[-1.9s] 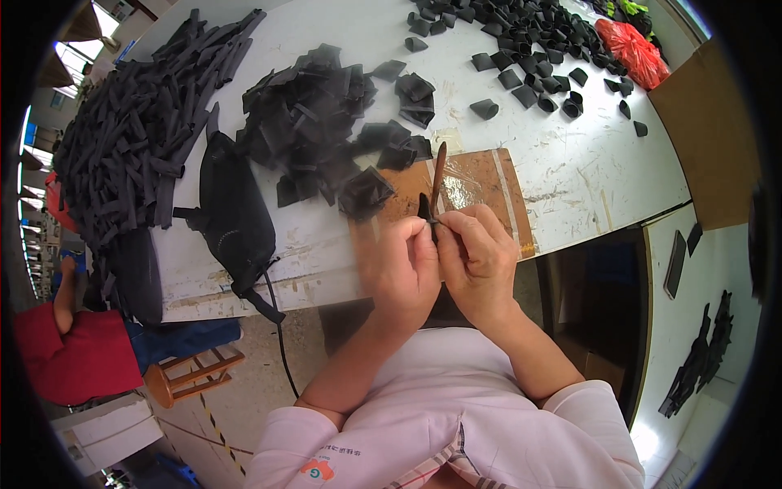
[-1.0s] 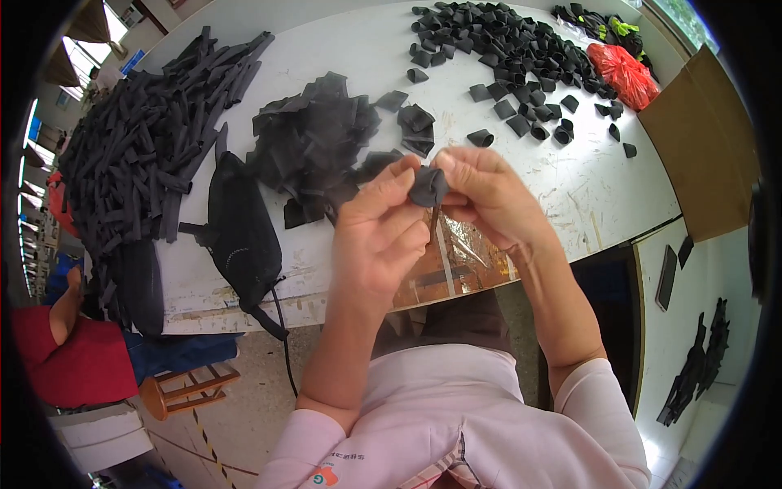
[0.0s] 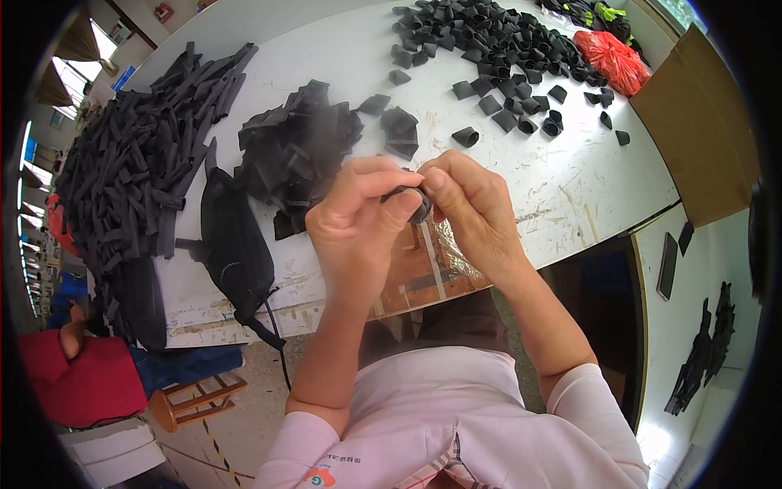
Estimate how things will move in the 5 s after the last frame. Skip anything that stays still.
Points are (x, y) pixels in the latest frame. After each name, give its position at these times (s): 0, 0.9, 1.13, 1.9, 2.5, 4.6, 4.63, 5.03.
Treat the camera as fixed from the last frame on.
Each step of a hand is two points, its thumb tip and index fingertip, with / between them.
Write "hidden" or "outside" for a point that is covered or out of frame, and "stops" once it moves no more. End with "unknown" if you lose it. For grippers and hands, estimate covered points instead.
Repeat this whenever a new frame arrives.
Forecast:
small black fabric piece: (415, 204) (404, 210) (392, 209) (406, 207) (470, 207) hidden hidden hidden
left hand: (407, 195)/(408, 171) (373, 217)/(374, 209) (358, 220)/(362, 214) (408, 219)/(403, 211) (446, 251)/(429, 224) (366, 227)/(365, 220) (359, 230)/(357, 224) (387, 283)/(386, 266)
right hand: (418, 181)/(425, 192) (415, 216)/(407, 193) (410, 219)/(406, 198) (424, 218)/(427, 201) (481, 217)/(463, 228) (476, 254)/(468, 263) (465, 262)/(460, 270) (419, 289)/(420, 281)

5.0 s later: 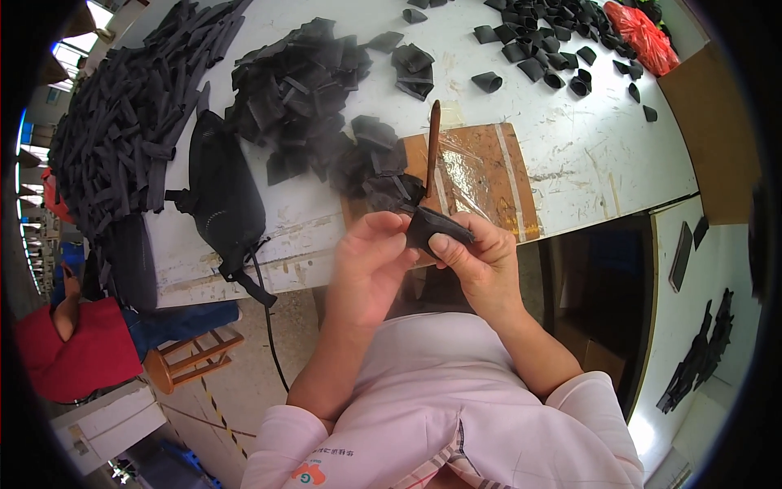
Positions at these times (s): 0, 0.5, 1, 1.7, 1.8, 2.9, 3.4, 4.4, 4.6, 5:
small black fabric piece: (436, 230) (444, 242) (441, 213) (423, 129) (432, 152) (411, 131) hidden hidden hidden hidden
small black fabric piece: hidden hidden hidden hidden hidden hidden (391, 194) (406, 217) (412, 215) (406, 223)
left hand: (394, 234)/(393, 215) (422, 235)/(426, 234) (431, 223)/(421, 204) (389, 121)/(402, 99) (399, 136)/(410, 116) (416, 145)/(414, 138) (397, 210)/(388, 196) (381, 220)/(387, 218) (386, 220)/(390, 218) (413, 238)/(409, 234)
right hand: (431, 244)/(432, 235) (452, 255)/(453, 232) (459, 221)/(458, 206) (441, 79)/(439, 126) (445, 108)/(440, 151) (446, 141)/(450, 130) (476, 191)/(461, 210) (426, 246)/(423, 233) (428, 252)/(424, 236) (422, 236)/(425, 225)

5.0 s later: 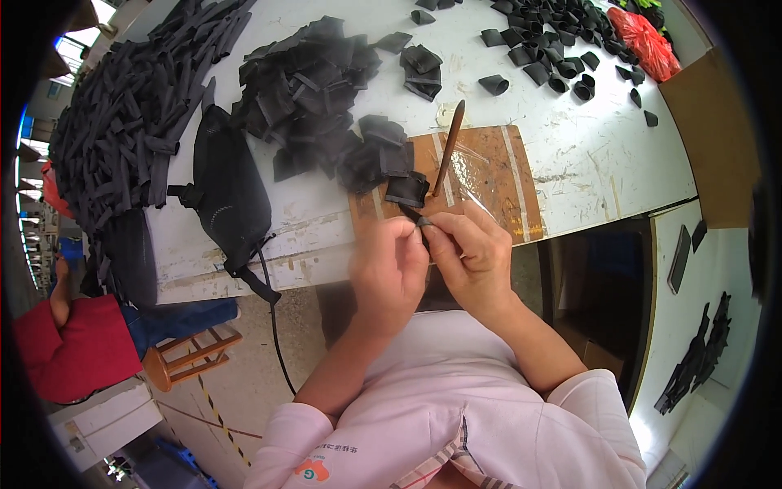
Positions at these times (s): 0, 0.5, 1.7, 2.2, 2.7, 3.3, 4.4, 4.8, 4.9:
small black fabric piece: (415, 220) (438, 219) (439, 132) (440, 131) (437, 137) (431, 138) hidden hidden hidden
small black fabric piece: hidden hidden hidden hidden hidden hidden (430, 206) (454, 220) (454, 220)
left hand: (422, 235)/(418, 232) (418, 217)/(412, 195) (446, 127)/(438, 86) (399, 108)/(411, 100) (387, 131)/(405, 128) (425, 134)/(427, 119) (431, 240)/(432, 236) (426, 230)/(427, 215) (430, 233)/(429, 221)
right hand: (431, 234)/(434, 223) (459, 209)/(456, 219) (467, 114)/(456, 139) (434, 157)/(453, 122) (456, 144)/(468, 141) (445, 146)/(453, 132) (441, 208)/(437, 222) (468, 203)/(459, 209) (469, 201)/(461, 209)

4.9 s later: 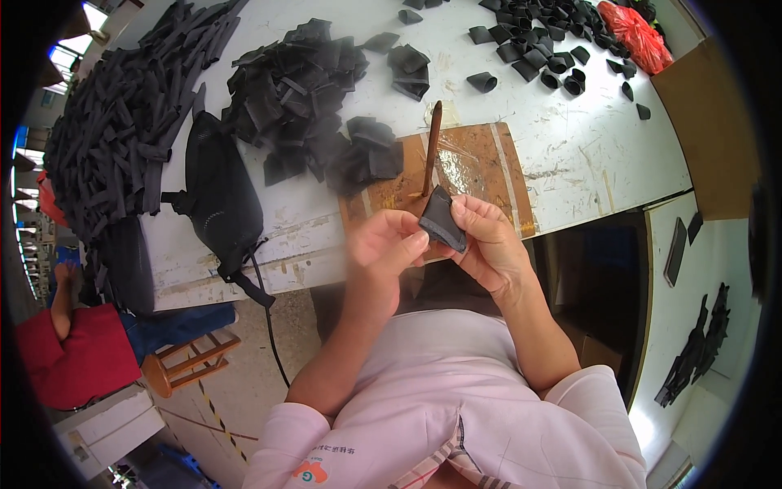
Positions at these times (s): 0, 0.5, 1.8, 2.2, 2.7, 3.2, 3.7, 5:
small black fabric piece: (442, 220) (423, 213) (432, 144) (431, 141) (407, 147) hidden hidden hidden
small black fabric piece: hidden hidden hidden hidden hidden hidden (377, 173) (426, 214)
left hand: (418, 235)/(417, 222) (426, 233)/(425, 231) (392, 131)/(398, 105) (406, 117)/(401, 107) (349, 137)/(373, 135) (393, 163)/(382, 143) (379, 180)/(376, 176) (416, 233)/(413, 232)
right hand: (457, 200)/(449, 209) (432, 239)/(441, 219) (481, 129)/(476, 156) (413, 179)/(443, 125) (425, 152)/(433, 143) (502, 113)/(480, 122) (424, 220)/(423, 227) (428, 226)/(440, 205)

